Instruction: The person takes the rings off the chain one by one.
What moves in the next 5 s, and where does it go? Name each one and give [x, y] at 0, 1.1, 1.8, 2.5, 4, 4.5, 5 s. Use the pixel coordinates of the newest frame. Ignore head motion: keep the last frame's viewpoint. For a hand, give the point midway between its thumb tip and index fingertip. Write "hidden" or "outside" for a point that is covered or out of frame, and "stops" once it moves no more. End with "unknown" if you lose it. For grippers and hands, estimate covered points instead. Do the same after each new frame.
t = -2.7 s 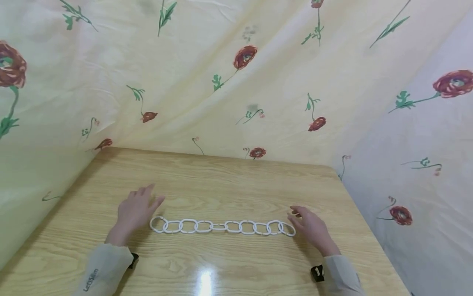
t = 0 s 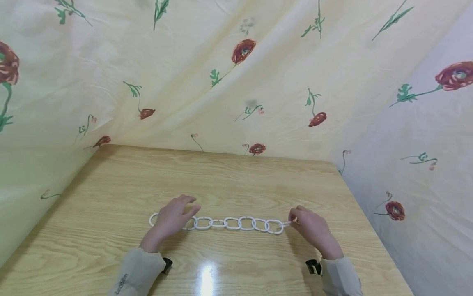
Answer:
white plastic ring: [288, 223] [287, 219] [283, 217] [280, 215] [268, 210] [263, 208] [256, 204]
white plastic ring: [274, 226] [275, 227] [274, 224] [270, 223] [253, 218] [248, 215] [242, 211]
left hand: [205, 203] [252, 215] [268, 222] [274, 227] [261, 224] [255, 218] [248, 214]
right hand: [298, 225] [295, 220] [293, 218] [287, 216] [281, 207] [276, 207] [268, 207]

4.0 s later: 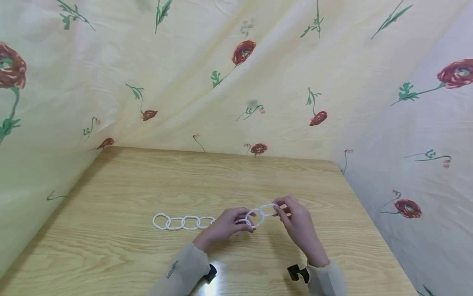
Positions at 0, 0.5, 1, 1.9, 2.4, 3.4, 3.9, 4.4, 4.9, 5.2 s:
white plastic ring chain: [211, 222] [208, 222] [209, 225] [203, 226] [201, 223] [195, 219] [195, 223] stops
white plastic ring: [270, 210] [265, 208] [257, 204] [243, 202] [238, 199] [228, 199] [223, 208] [221, 211] stops
white plastic ring: [255, 217] [250, 215] [243, 210] [228, 206] [223, 201] [215, 195] [214, 203] [212, 206] stops
left hand: [262, 223] [256, 218] [249, 213] [233, 207] [228, 201] [220, 195] [219, 204] [218, 206] stops
right hand: [282, 207] [277, 206] [269, 206] [254, 204] [248, 201] [237, 203] [231, 216] [230, 220] stops

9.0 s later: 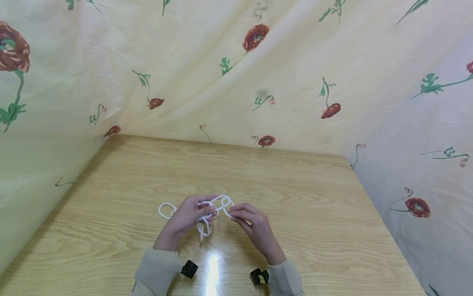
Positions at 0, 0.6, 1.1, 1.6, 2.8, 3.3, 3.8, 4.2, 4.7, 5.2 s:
white plastic ring: [228, 208] [228, 208] [228, 209] [228, 209] [230, 209] [235, 206] [237, 207] [242, 212] [247, 206] [253, 200]
right hand: [238, 217] [238, 217] [237, 218] [237, 218] [239, 216] [247, 207] [251, 204] [251, 203] [256, 198] [264, 193]

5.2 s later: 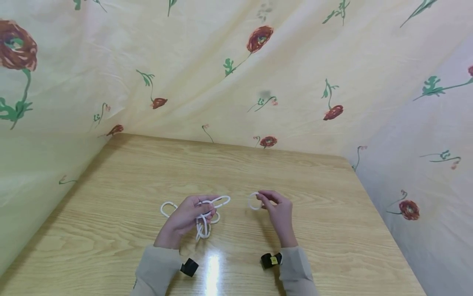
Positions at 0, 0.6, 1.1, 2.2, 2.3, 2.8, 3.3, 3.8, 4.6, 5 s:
white plastic ring: [220, 201] [220, 202] [221, 203] [222, 202] [223, 202] [225, 202] [227, 201] [230, 198] [236, 193] [243, 188]
left hand: [224, 203] [224, 203] [226, 204] [227, 203] [227, 203] [231, 202] [232, 199] [232, 199] [234, 199] [233, 203]
right hand: [266, 193] [267, 191] [270, 196] [248, 195] [246, 196] [240, 200] [239, 201] [240, 198] [246, 194] [252, 189]

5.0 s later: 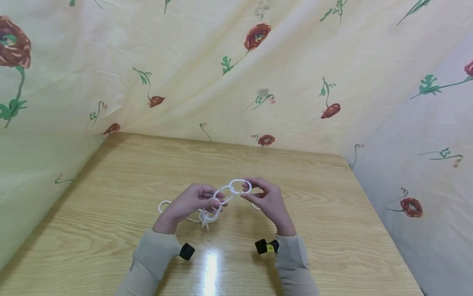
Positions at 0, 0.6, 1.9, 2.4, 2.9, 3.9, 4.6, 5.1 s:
white plastic ring: [240, 187] [243, 184] [238, 185] [237, 185] [239, 184] [252, 183] [267, 185] [270, 193]
left hand: [230, 201] [228, 192] [236, 199] [237, 202] [237, 202] [235, 198] stops
right hand: [250, 188] [253, 185] [247, 188] [247, 188] [249, 187] [261, 184] [276, 187] [279, 194]

